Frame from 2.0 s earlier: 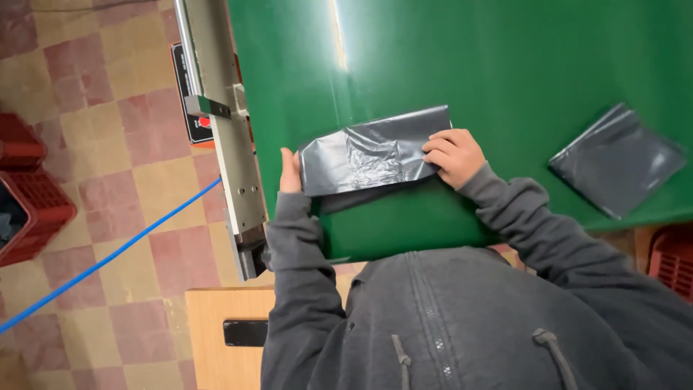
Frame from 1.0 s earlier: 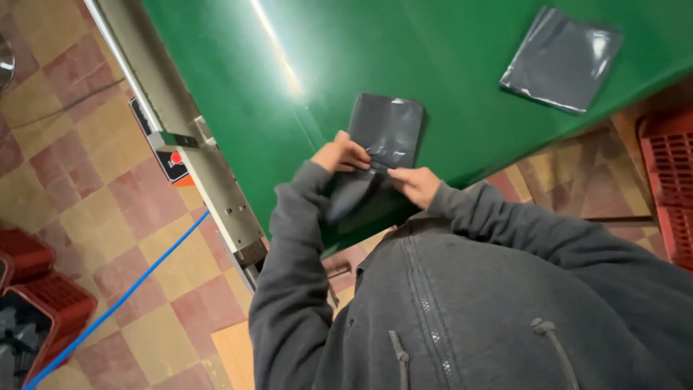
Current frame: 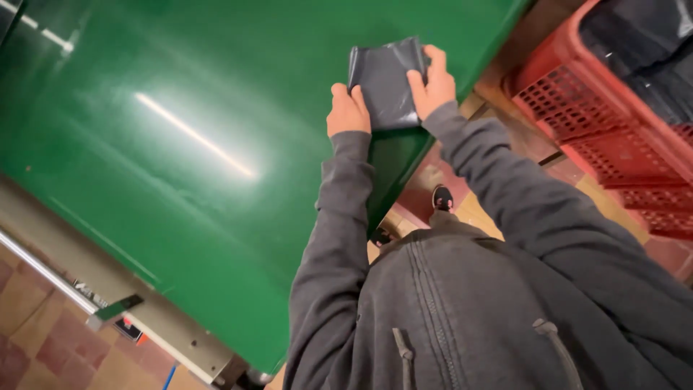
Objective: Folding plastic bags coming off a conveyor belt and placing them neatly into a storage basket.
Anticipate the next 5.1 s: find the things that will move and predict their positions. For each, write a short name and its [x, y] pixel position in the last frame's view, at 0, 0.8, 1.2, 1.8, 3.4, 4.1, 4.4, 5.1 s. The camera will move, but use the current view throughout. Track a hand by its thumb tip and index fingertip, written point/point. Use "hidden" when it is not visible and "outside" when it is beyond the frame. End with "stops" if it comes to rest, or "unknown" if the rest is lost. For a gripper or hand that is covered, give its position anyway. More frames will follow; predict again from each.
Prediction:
dark gray plastic bag: [387, 87] [466, 86] [632, 85] [547, 90] hidden hidden hidden hidden
dark gray plastic bag: [392, 74] [491, 81] [672, 71] [572, 80] hidden hidden hidden hidden
black smartphone: hidden hidden hidden hidden outside outside outside [315, 374]
left hand: [356, 90]/[347, 95] [451, 93]/[462, 66] [484, 142]/[485, 118] [466, 161]/[461, 142] outside outside outside outside
right hand: [415, 76]/[428, 48] [468, 84]/[467, 36] [668, 90]/[686, 70] [574, 111]/[576, 115] unknown

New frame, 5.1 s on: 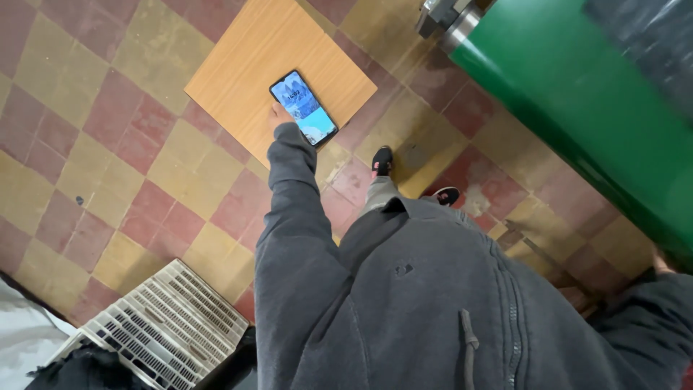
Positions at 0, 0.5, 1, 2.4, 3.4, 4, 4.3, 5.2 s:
black smartphone: [303, 107] [291, 97] [367, 128] [388, 176] [361, 139] [469, 142] stops
dark gray plastic bag: [652, 43] [652, 43] [652, 43] [652, 43] [652, 43] outside outside outside
left hand: [276, 95]/[277, 99] [326, 106]/[275, 111] [380, 132]/[341, 118] [375, 163]/[382, 144] [341, 128]/[336, 125] [544, 133]/[520, 118] [559, 133]/[532, 143] [658, 150]/[665, 153]
right hand: outside/[656, 256] outside/[674, 258] [492, 179]/[479, 160] [445, 179]/[434, 140] [567, 223]/[562, 219] [689, 226]/[663, 211] [682, 226]/[685, 225] outside

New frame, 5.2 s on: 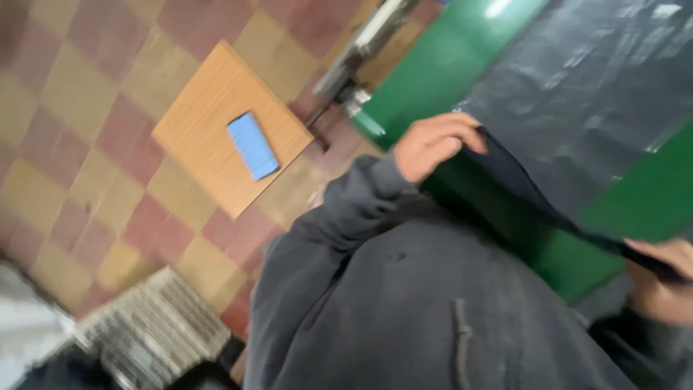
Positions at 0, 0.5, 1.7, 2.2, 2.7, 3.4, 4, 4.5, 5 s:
dark gray plastic bag: [574, 119] [517, 78] [490, 117] [476, 169] [472, 179] [441, 146] stops
dark gray plastic bag: [615, 290] [615, 290] [615, 290] [615, 290] [615, 290] outside outside outside outside
left hand: [454, 147]/[465, 148] [469, 26]/outside [431, 113]/[433, 66] [454, 164]/[443, 171] [477, 161]/[460, 152] [565, 353]/[583, 365] [692, 153]/[671, 145] outside [625, 136]/[617, 153]
right hand: [631, 254]/[634, 240] [600, 73]/[618, 72] [525, 176]/[525, 161] [439, 212]/[433, 198] [488, 218]/[488, 212] [534, 374]/[532, 348] outside outside outside

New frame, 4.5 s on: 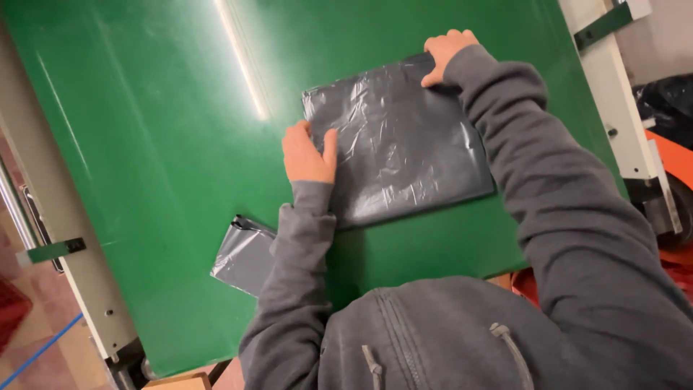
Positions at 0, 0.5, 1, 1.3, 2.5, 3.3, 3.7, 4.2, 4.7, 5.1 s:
dark gray plastic bag: [245, 257] [245, 257] [245, 257] [245, 257] [309, 235] [322, 241] [302, 229] [387, 236] [542, 367] outside
dark gray plastic bag: [395, 141] [397, 168] [417, 176] [441, 188] [319, 228] [359, 188] [335, 180] [406, 219] [537, 366] outside
left hand: [335, 138]/[316, 126] [299, 164]/[326, 161] [388, 236]/[380, 235] [410, 188]/[412, 220] [264, 261]/[251, 248] [262, 262]/[236, 267] [247, 282]/[234, 249] [281, 289]/[292, 280] [331, 280]/[327, 268] [410, 327]/[394, 279]
right hand: [426, 86]/[430, 55] [465, 176]/[453, 175] [401, 247]/[388, 224] [444, 247]/[442, 238] [313, 276]/[313, 256] [313, 218]/[305, 209] [310, 231]/[314, 219] [398, 256]/[405, 245] outside outside

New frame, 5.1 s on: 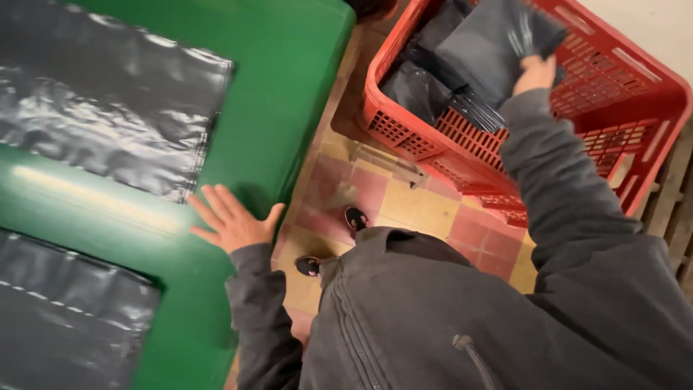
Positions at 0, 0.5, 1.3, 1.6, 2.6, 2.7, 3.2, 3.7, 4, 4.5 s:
dark gray plastic bag: [500, 46] [411, 97] hidden hidden hidden hidden hidden hidden hidden hidden
dark gray plastic bag: [498, 49] [408, 99] hidden hidden hidden hidden hidden hidden hidden hidden
dark gray plastic bag: [108, 100] [189, 130] [197, 191] [167, 167] [186, 169] [185, 173] [170, 179] [208, 164] [199, 153] [211, 171]
dark gray plastic bag: [70, 320] [70, 320] [70, 320] [70, 320] [70, 320] [70, 320] [70, 320] [70, 320] [70, 320] outside
left hand: [281, 204]/[217, 188] [289, 212]/[285, 191] [251, 269]/[243, 251] [89, 237]/[87, 237] [70, 243]/[113, 186] [85, 251]/[119, 209] [209, 226]/[168, 230] [171, 180]/[200, 182] [167, 182]/[169, 195] [241, 337]/[251, 342]
right hand: [528, 61]/[537, 46] [427, 108]/[439, 101] [310, 133]/[287, 143] [125, 104]/[111, 94] [137, 112]/[126, 114] [183, 120]/[168, 127] [204, 133]/[190, 137] [258, 179]/[240, 190] [227, 144]/[225, 143] [294, 222]/[293, 220]

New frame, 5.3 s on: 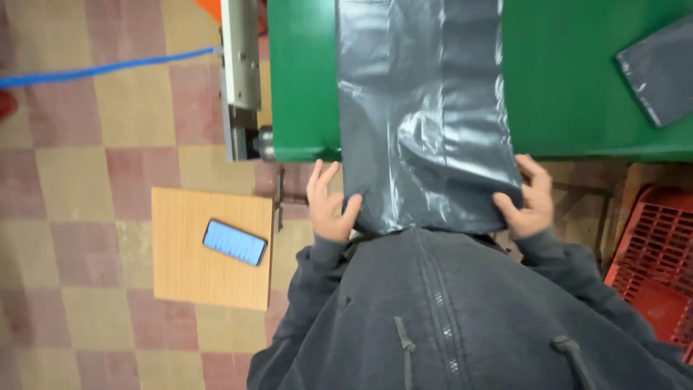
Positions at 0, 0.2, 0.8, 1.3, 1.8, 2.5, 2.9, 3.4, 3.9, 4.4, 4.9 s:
dark gray plastic bag: [660, 70] [660, 70] [660, 70] [660, 70] [660, 70] [660, 70] [660, 70] [636, 110] [595, 119] [687, 165] [615, 268]
dark gray plastic bag: [422, 114] [424, 72] [385, 47] [380, 42] [380, 63] [399, 101] [406, 105] [562, 117] [533, 113] [535, 113] [548, 243]
left hand: [360, 194]/[351, 202] [347, 107]/[350, 114] outside outside [314, 25]/[307, 5] [388, 62]/[387, 93] [416, 79]/[394, 73] [613, 85]/[588, 80] [595, 94]/[576, 79] outside [619, 215]/[645, 206]
right hand: [494, 195]/[499, 179] [559, 87]/[533, 85] outside outside [442, 38]/[432, 38] [419, 129]/[413, 118] [437, 115]/[436, 115] [663, 135]/outside [641, 138]/[682, 126] outside [628, 293]/[644, 293]

